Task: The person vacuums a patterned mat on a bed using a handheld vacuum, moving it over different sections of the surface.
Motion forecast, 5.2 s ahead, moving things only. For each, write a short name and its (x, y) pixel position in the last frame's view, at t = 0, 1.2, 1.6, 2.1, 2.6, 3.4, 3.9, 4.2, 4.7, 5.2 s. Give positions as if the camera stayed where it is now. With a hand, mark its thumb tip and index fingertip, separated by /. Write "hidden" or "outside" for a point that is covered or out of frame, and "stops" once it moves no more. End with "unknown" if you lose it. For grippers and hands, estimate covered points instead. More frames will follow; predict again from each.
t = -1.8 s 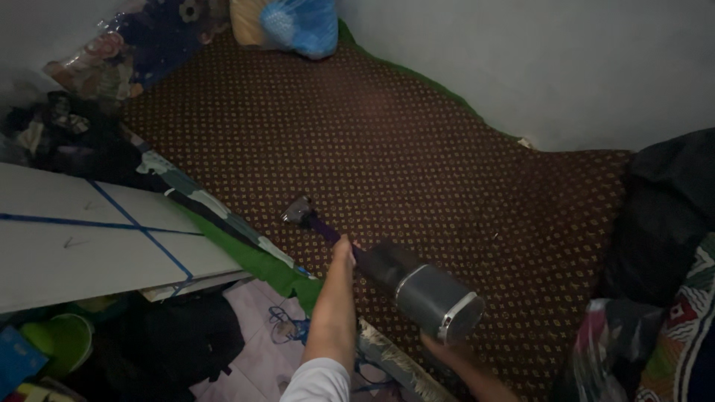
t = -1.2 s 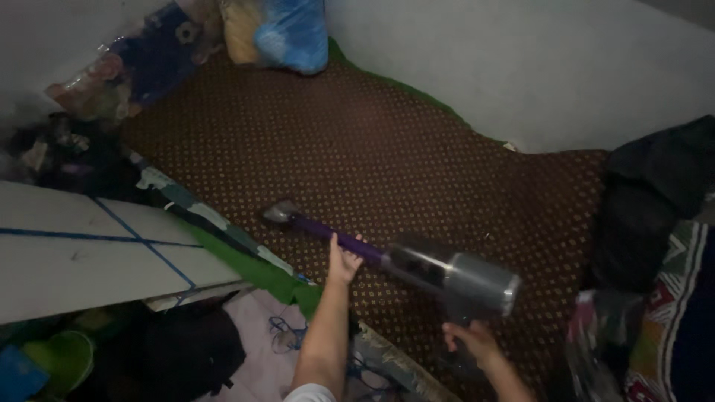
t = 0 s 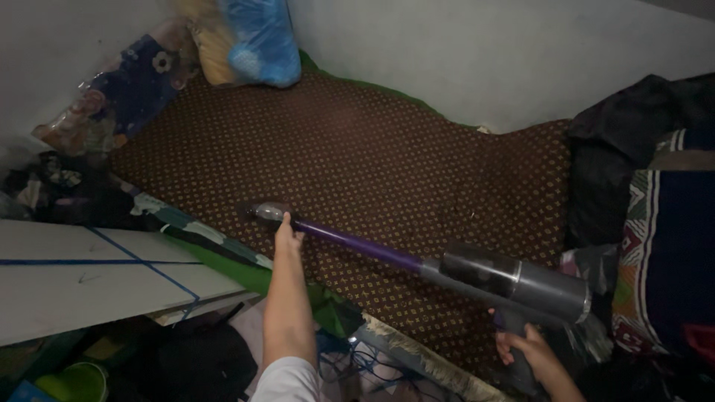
grey and purple stick vacuum: (475, 274) (395, 258) (405, 264) (404, 270) (401, 267) (505, 298) (503, 311) (499, 307) (492, 279) (460, 272)
left hand: (286, 206)/(294, 208) (396, 297)/(399, 288) (426, 333)/(421, 312) (421, 336)/(420, 318) (421, 328)/(418, 311) (347, 238)/(348, 247) (307, 212)/(312, 214) (304, 212)/(313, 216) (391, 261)/(385, 253) (458, 333)/(459, 312)
right hand: (500, 333)/(491, 314) (397, 309)/(399, 298) (394, 315)/(398, 303) (392, 318)/(396, 306) (392, 309)/(398, 296) (526, 373)/(515, 338) (534, 390)/(516, 356) (531, 383)/(514, 348) (491, 343)/(485, 324) (439, 318)/(443, 307)

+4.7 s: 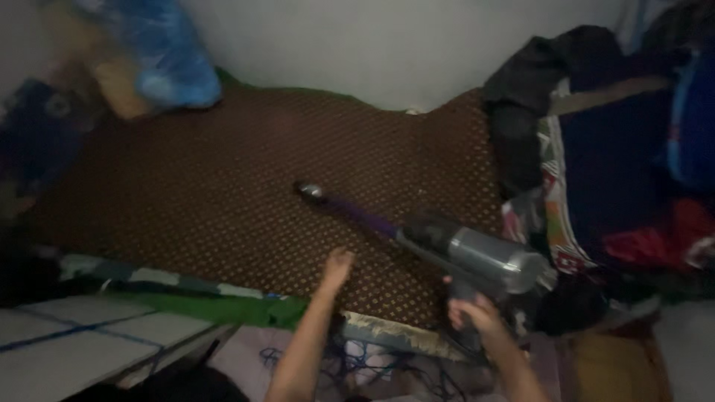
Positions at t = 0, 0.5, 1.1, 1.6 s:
grey and purple stick vacuum: (445, 242) (416, 243) (418, 241) (423, 241)
left hand: (352, 250)/(346, 244) (426, 300)/(424, 281) (423, 300)/(418, 285) (427, 317)/(411, 282)
right hand: (456, 300)/(448, 285) (406, 291)/(408, 279) (402, 290)/(405, 281) (409, 284)/(415, 275)

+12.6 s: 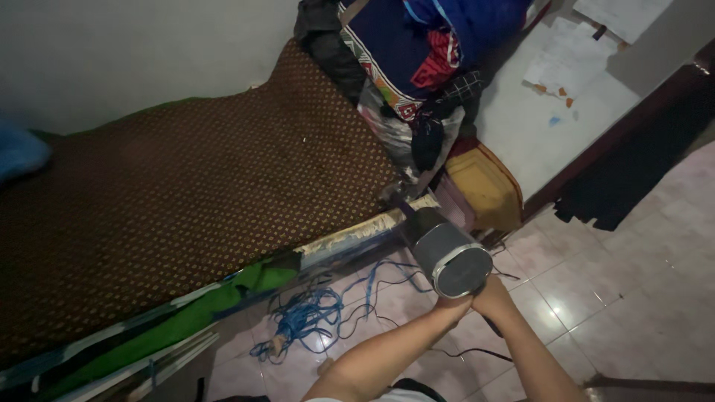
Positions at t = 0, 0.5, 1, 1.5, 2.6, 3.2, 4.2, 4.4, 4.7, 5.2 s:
grey and purple stick vacuum: (437, 239) (421, 221) (381, 220) (413, 235) (381, 205) (355, 188) (332, 159) (325, 156) (312, 142) (292, 126)
left hand: (483, 279)/(482, 261) (454, 257)/(452, 241) (404, 256)/(402, 243) (451, 267)/(449, 256) (411, 229)/(403, 219) (384, 212)/(381, 198) (358, 183)/(355, 172) (352, 178)/(349, 172) (337, 165)/(334, 159) (315, 149)/(312, 142)
right hand: (457, 286)/(461, 276) (442, 270)/(438, 253) (386, 267)/(386, 253) (423, 289)/(424, 266) (391, 241)/(393, 232) (360, 221)/(358, 206) (338, 191)/(342, 179) (332, 186)/(335, 176) (321, 167)/(326, 163) (300, 146)/(302, 141)

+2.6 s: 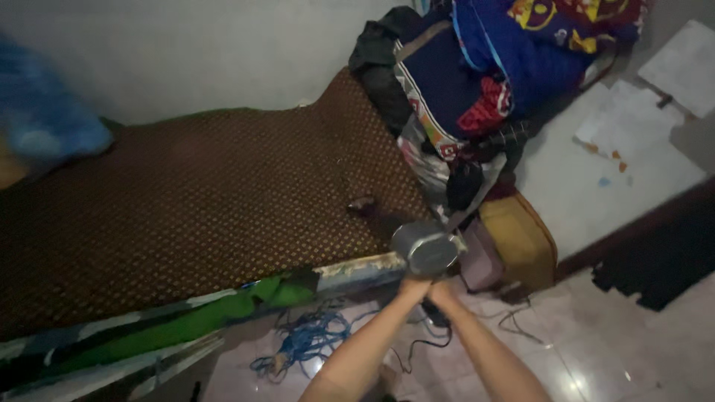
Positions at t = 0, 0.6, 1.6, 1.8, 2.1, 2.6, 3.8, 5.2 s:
grey and purple stick vacuum: (411, 237) (387, 215) (368, 184) (362, 179) (351, 164) (334, 146) (335, 128) (365, 129)
left hand: (438, 267)/(431, 255) (413, 245)/(412, 231) (390, 211)/(389, 200) (385, 206)/(382, 198) (372, 190)/(370, 184) (353, 171)/(350, 164) (359, 145)/(359, 142) (401, 138)/(411, 140)
right hand: (416, 276)/(419, 266) (387, 250)/(387, 234) (368, 215)/(373, 205) (363, 209)/(367, 200) (356, 190)/(361, 186) (338, 166)/(341, 162) (355, 150)/(357, 146) (397, 128)/(403, 136)

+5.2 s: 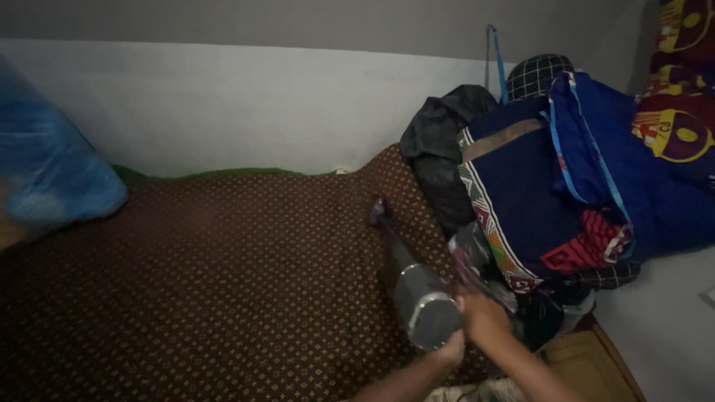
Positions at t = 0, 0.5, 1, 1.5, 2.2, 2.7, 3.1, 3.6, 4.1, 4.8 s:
grey and purple stick vacuum: (411, 280) (370, 250) (399, 292) outside outside outside outside outside outside outside
left hand: (462, 306)/(474, 304) (399, 262)/(399, 254) (438, 308)/(436, 297) outside outside outside outside outside outside outside
right hand: (459, 300)/(465, 308) (403, 264)/(405, 263) (439, 314)/(443, 315) outside outside outside outside outside outside outside

